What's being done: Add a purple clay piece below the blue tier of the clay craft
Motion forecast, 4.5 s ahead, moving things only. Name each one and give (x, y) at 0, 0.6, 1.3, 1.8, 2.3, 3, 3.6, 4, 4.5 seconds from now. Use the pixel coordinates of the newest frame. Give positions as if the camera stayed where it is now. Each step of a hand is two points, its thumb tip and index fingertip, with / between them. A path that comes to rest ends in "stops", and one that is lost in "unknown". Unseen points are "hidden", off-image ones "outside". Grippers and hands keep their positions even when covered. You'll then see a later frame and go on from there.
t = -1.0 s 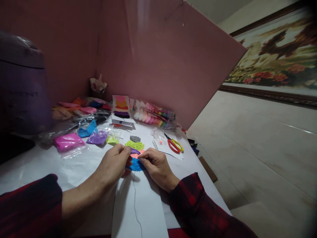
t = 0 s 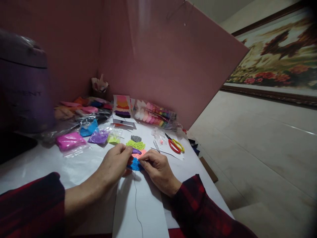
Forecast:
thin needle tool: (138, 159) (138, 162) (137, 164) (137, 166) (137, 167) (144, 158) (141, 160) (138, 165) (138, 163)
right hand: (142, 160)/(139, 164) (142, 162)/(139, 166) (141, 165)/(137, 168) (142, 167)/(137, 171) (142, 169)/(139, 175) (148, 159)/(146, 162) (142, 162)/(141, 167) (141, 166)/(139, 171) (141, 164)/(138, 168)

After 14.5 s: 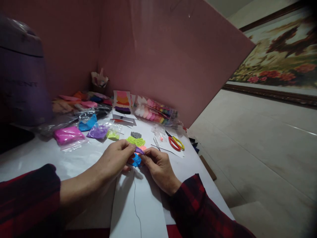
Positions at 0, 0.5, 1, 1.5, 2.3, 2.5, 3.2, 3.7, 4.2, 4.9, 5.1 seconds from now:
thin needle tool: (141, 154) (141, 153) (140, 154) (139, 155) (140, 154) (141, 154) (140, 154) (137, 158) stops

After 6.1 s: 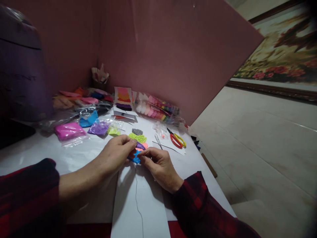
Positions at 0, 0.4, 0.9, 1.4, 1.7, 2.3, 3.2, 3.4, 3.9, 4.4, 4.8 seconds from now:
thin needle tool: (138, 155) (138, 155) (139, 156) hidden hidden hidden hidden hidden hidden hidden (163, 137)
left hand: (140, 142)/(137, 148) (142, 141)/(139, 148) (142, 143)/(139, 150) (142, 146)/(138, 151) (143, 145)/(139, 151) (144, 144)/(139, 151) (143, 145)/(138, 150) (142, 143)/(139, 150) (145, 146)/(140, 149) (150, 150)/(144, 151) (144, 139)/(139, 147)
right hand: (141, 157)/(136, 157) (141, 157)/(137, 158) (141, 158)/(136, 159) (141, 158)/(136, 160) (141, 159)/(136, 161) (140, 159)/(133, 158) (140, 158)/(136, 160) (142, 155)/(141, 163) (146, 151)/(144, 159) (149, 150)/(144, 161) (159, 139)/(155, 144)

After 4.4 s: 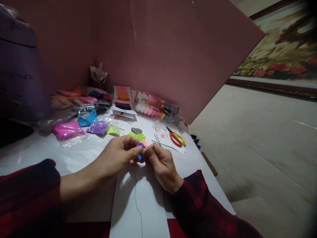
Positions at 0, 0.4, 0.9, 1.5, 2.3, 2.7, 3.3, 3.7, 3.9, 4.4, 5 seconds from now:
purple clay piece: (141, 145) (139, 140) (141, 141) (144, 149) (145, 151) (150, 144) (149, 145) (158, 141) (150, 147) (148, 149) (147, 142)
left hand: (149, 148)/(143, 150) (143, 137)/(138, 145) (146, 141)/(142, 145) (149, 150)/(144, 152) (149, 151)/(146, 149) (145, 145)/(144, 145) (149, 152)/(149, 151) (147, 152)/(149, 148) (152, 144)/(150, 152) (152, 145)/(147, 155) (150, 141)/(145, 145)
right hand: (148, 149)/(144, 159) (158, 138)/(155, 143) (167, 138)/(164, 141) (145, 155)/(144, 149) (145, 155)/(143, 147) (153, 147)/(152, 144) (152, 150)/(151, 150) (159, 146)/(157, 146) (152, 150)/(149, 148) (146, 154)/(146, 142) (146, 152)/(144, 140)

